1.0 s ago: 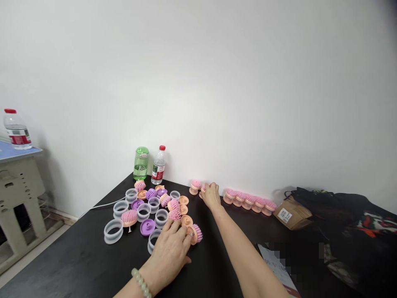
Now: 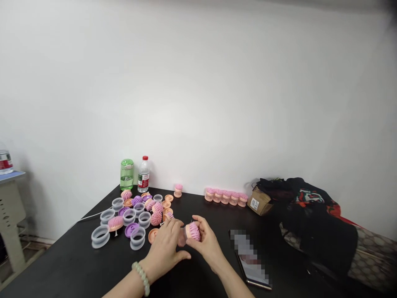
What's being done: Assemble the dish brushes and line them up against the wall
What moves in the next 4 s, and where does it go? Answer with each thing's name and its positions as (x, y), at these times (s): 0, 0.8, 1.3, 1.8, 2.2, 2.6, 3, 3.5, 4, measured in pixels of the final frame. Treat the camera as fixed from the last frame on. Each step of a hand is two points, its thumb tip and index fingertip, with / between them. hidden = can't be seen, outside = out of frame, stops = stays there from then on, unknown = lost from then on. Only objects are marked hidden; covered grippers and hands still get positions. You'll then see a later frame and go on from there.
pink bristle brush head: (194, 231) (193, 239) (194, 238) (194, 240) (194, 250) (201, 233) (193, 229) (184, 225) (176, 221)
clear plastic brush body: (184, 235) (184, 240) (184, 240) (184, 241) (183, 250) (175, 229) (178, 232) (181, 236) (180, 235)
peach brush cap: hidden hidden hidden hidden (179, 258) (177, 240) (183, 239) (189, 238) (192, 236)
left hand: (186, 254)/(185, 228) (186, 247)/(182, 240) (186, 246)/(184, 240) (188, 250)/(186, 239) (189, 262)/(187, 242) (176, 241)/(183, 221) unknown
right hand: (187, 241)/(192, 217) (186, 253)/(188, 230) (186, 249)/(188, 227) (187, 250)/(187, 237) (185, 270)/(186, 244) (195, 239)/(198, 228) (190, 243)/(191, 224) (186, 243)/(183, 239) (189, 246)/(190, 233)

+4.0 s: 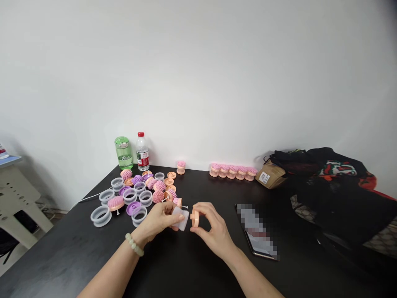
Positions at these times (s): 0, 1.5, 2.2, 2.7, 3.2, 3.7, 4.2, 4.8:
clear plastic brush body: (181, 219) (166, 214) hidden hidden hidden hidden hidden hidden
pink bristle brush head: (181, 164) (178, 165) (192, 179) (197, 209) (196, 214) (196, 211) (195, 212) (196, 216)
clear plastic brush body: (181, 169) (177, 170) (188, 184) (186, 213) (184, 215) (184, 215) (184, 216) (184, 219)
peach brush cap: (181, 171) (177, 172) (185, 187) hidden hidden hidden hidden (177, 221)
left hand: (186, 215)/(184, 214) (186, 226)/(184, 228) (182, 223)/(187, 216) (190, 219)/(190, 211) (184, 217)/(184, 212) (183, 216)/(186, 213) (183, 217)/(187, 214) (186, 226)/(185, 215)
right hand: (192, 225)/(193, 213) (181, 171)/(181, 163) (187, 182)/(193, 173) (185, 213)/(193, 202) (185, 226)/(187, 204) (184, 228)/(191, 196) (185, 228)/(190, 200) (187, 231)/(190, 205)

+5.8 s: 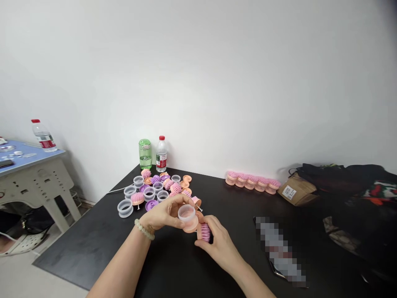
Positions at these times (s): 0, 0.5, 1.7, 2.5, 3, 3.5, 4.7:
pink bristle brush head: (204, 233) (211, 232) hidden hidden (199, 223) (191, 202) hidden
clear plastic brush body: (187, 215) (192, 214) (183, 204) (180, 214) (178, 204) (177, 191) (182, 196)
peach brush cap: (190, 225) (200, 218) (194, 243) (188, 228) hidden hidden hidden
clear plastic brush body: (231, 180) (231, 180) (231, 180) (231, 180) (231, 180) (231, 180) (225, 186)
peach brush cap: (230, 182) (230, 182) (230, 182) (230, 182) (230, 182) (230, 182) (224, 188)
left hand: (190, 229)/(194, 208) (193, 226)/(196, 207) (188, 210)/(188, 201) (179, 249)/(186, 224) (186, 232)/(187, 223) (182, 212)/(185, 205) (197, 236)/(202, 216)
right hand: (200, 241)/(198, 226) (201, 227)/(205, 213) (189, 253)/(191, 239) (187, 237)/(188, 217) (201, 231)/(196, 216) (191, 208)/(190, 193) (222, 178)/(225, 176)

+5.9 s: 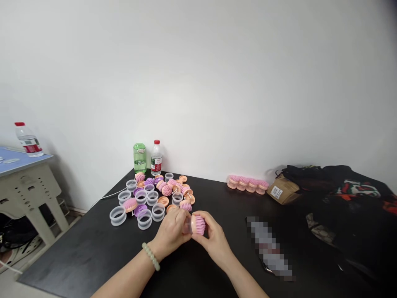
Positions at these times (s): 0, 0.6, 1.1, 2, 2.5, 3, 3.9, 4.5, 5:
pink bristle brush head: (198, 224) (198, 226) (199, 228) (201, 227) (212, 224) (194, 219) hidden hidden (194, 218)
clear plastic brush body: (188, 224) (187, 228) (188, 228) (189, 228) (165, 218) (170, 222) (179, 227) (178, 229) (169, 226)
peach brush cap: hidden hidden hidden hidden (157, 226) (169, 228) (187, 230) (185, 231) (186, 235)
left hand: (189, 224)/(191, 220) (196, 231)/(190, 222) (198, 238)/(189, 226) (190, 235)/(191, 222) (169, 211)/(176, 208) unknown
right hand: (193, 233)/(193, 215) (193, 229)/(194, 218) (195, 229)/(195, 218) (195, 236)/(194, 220) (203, 230)/(205, 216) (192, 225)/(192, 212) (187, 238)/(187, 219) (187, 239)/(186, 225) (186, 241)/(185, 228)

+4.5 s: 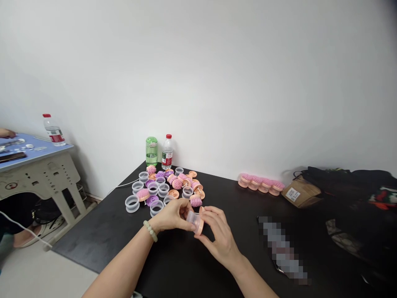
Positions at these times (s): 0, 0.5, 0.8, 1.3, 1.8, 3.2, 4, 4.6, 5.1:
pink bristle brush head: hidden (205, 212) (205, 213) (204, 214) (201, 208) (195, 203) hidden hidden hidden
clear plastic brush body: (193, 221) (182, 217) (181, 215) hidden hidden hidden hidden hidden hidden
pink bristle brush head: (245, 178) (245, 178) (245, 178) (245, 178) (245, 178) (228, 194) (213, 217) (213, 221) (212, 220)
clear plastic brush body: (244, 182) (244, 182) (244, 182) (244, 182) (244, 182) (224, 200) (201, 217) stops
peach brush cap: (243, 185) (243, 185) (243, 185) (243, 185) (243, 185) (221, 203) hidden hidden hidden
left hand: (198, 230)/(191, 216) (182, 224)/(192, 209) (180, 225)/(189, 209) (192, 229)/(192, 223) (191, 225)/(201, 217) (193, 229)/(195, 213) (198, 219)/(202, 214) (197, 220)/(200, 218) (200, 222)/(200, 219)
right hand: (198, 231)/(198, 218) (197, 234)/(196, 221) (194, 232)/(191, 221) (205, 221)/(202, 208) (218, 206)/(216, 193) (225, 197)/(226, 188) (205, 225)/(207, 209) (207, 228)/(207, 207) (207, 232)/(206, 208)

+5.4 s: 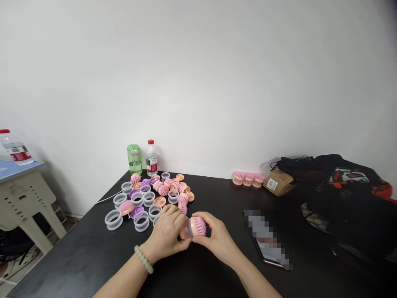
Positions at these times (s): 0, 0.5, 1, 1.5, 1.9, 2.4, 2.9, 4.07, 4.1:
pink bristle brush head: (198, 227) (202, 242) (203, 218) (189, 206) stops
clear plastic brush body: (187, 229) (188, 244) (157, 198) (176, 219) (184, 226) (177, 228) (181, 236) (179, 218) (179, 218)
peach brush cap: hidden (179, 248) (161, 206) (184, 223) (192, 227) (197, 230) (199, 227) (189, 215) (189, 215)
left hand: (189, 234)/(188, 227) (188, 232)/(192, 231) (154, 204)/(157, 186) (184, 228)/(184, 212) (194, 241)/(186, 221) (181, 229)/(178, 226) (180, 246)/(190, 225) (176, 228)/(179, 214) (175, 227)/(178, 213)
right hand: (195, 237)/(192, 221) (197, 242)/(193, 240) (201, 220)/(202, 210) (200, 220)/(200, 206) (188, 231)/(186, 218) (196, 233)/(195, 224) (202, 232)/(205, 229) (192, 229)/(187, 218) (192, 229)/(186, 217)

